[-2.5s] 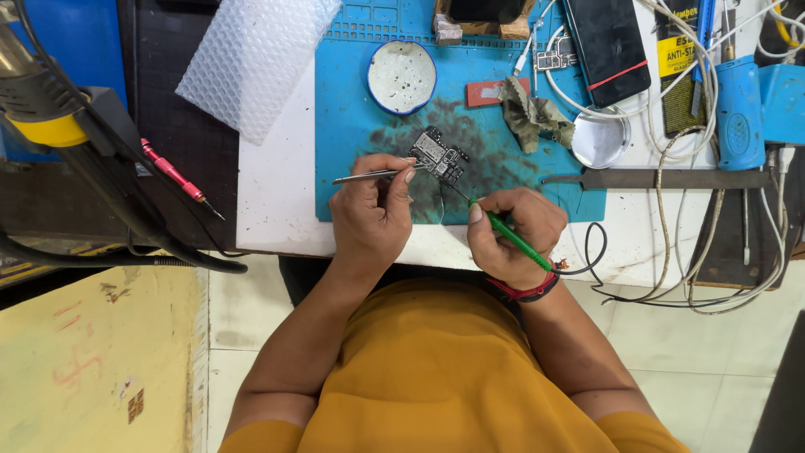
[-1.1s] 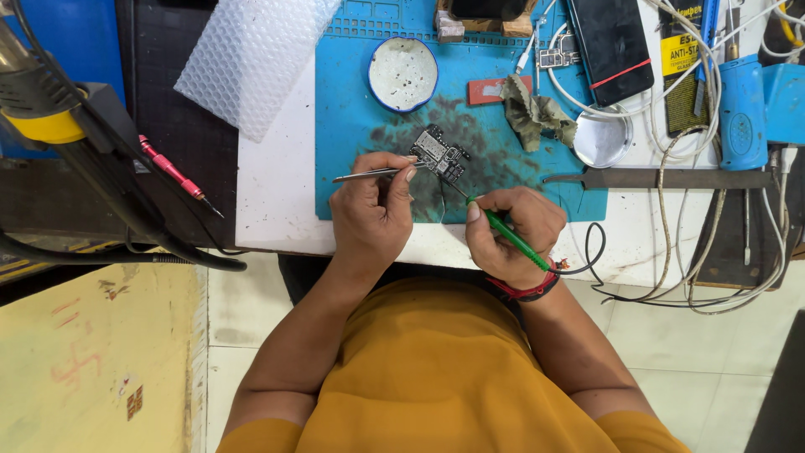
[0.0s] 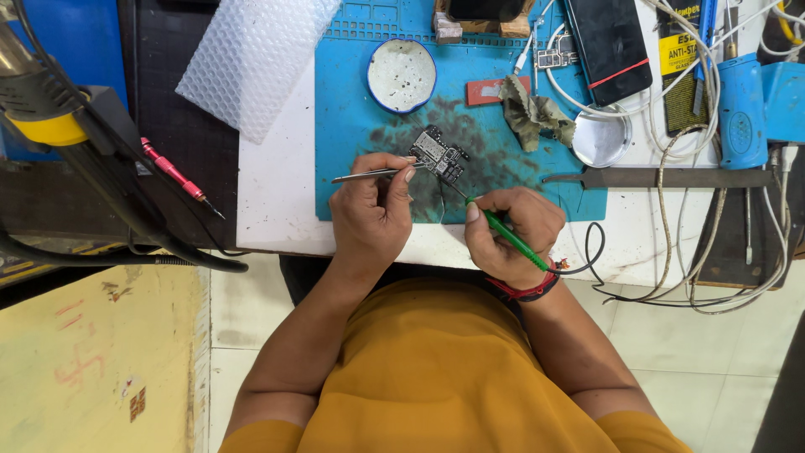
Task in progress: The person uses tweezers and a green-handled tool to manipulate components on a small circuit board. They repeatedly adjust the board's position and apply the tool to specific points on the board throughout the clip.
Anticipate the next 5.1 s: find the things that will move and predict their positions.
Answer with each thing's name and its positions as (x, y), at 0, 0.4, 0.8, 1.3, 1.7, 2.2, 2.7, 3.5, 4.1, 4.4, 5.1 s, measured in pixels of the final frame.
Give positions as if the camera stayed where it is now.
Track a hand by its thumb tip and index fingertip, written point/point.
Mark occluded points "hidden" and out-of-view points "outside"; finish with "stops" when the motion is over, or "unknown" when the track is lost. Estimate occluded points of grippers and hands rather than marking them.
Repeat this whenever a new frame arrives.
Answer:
metal tweezers: (376, 174) (376, 174) (378, 174) (377, 177) (373, 174) (348, 157) (332, 92) (344, 69) (364, 65) stops
green-handled soldering iron: (493, 221) (491, 222) (490, 194) (482, 175) (486, 171) (511, 216) stops
small circuit board: (438, 154) (438, 154) (440, 157) (433, 170) stops
left hand: (410, 169)/(401, 164) (408, 168)/(401, 164) (411, 168)/(403, 164) (411, 173)/(402, 170) (408, 172)/(399, 167) (387, 146)/(377, 133) (364, 82)/(354, 73) (377, 63)/(367, 56) (397, 60)/(388, 53) stops
right hand: (473, 205)/(482, 206) (474, 205)/(482, 208) (464, 189)/(473, 167) (468, 179)/(462, 157) (465, 167)/(473, 140) (503, 215)/(507, 188) (495, 215)/(502, 189) (495, 215)/(495, 191) stops

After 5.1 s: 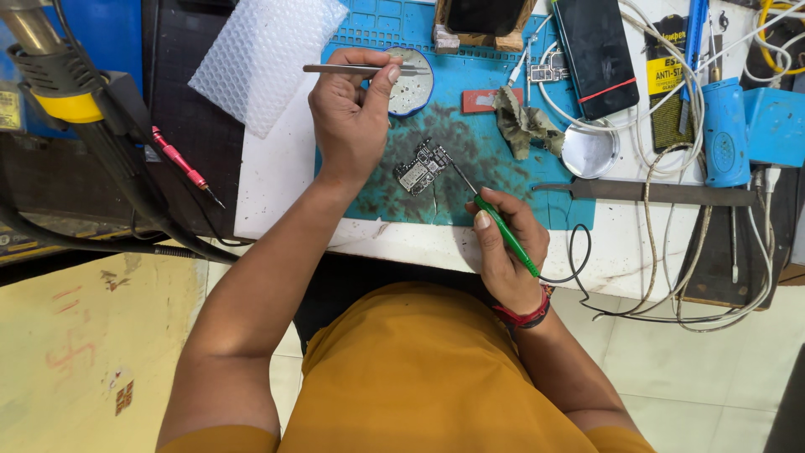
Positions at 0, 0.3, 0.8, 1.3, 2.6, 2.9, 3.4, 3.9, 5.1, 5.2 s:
metal tweezers: (365, 69) (366, 69) (351, 145) (374, 170) stops
left hand: (394, 66)/(387, 61) (393, 65)/(389, 59) (385, 141)/(377, 137) (407, 166)/(403, 160) stops
right hand: (481, 215)/(484, 193) (483, 215)/(486, 192) (490, 212)/(494, 189) (480, 209)/(488, 199) (464, 206)/(472, 193) stops

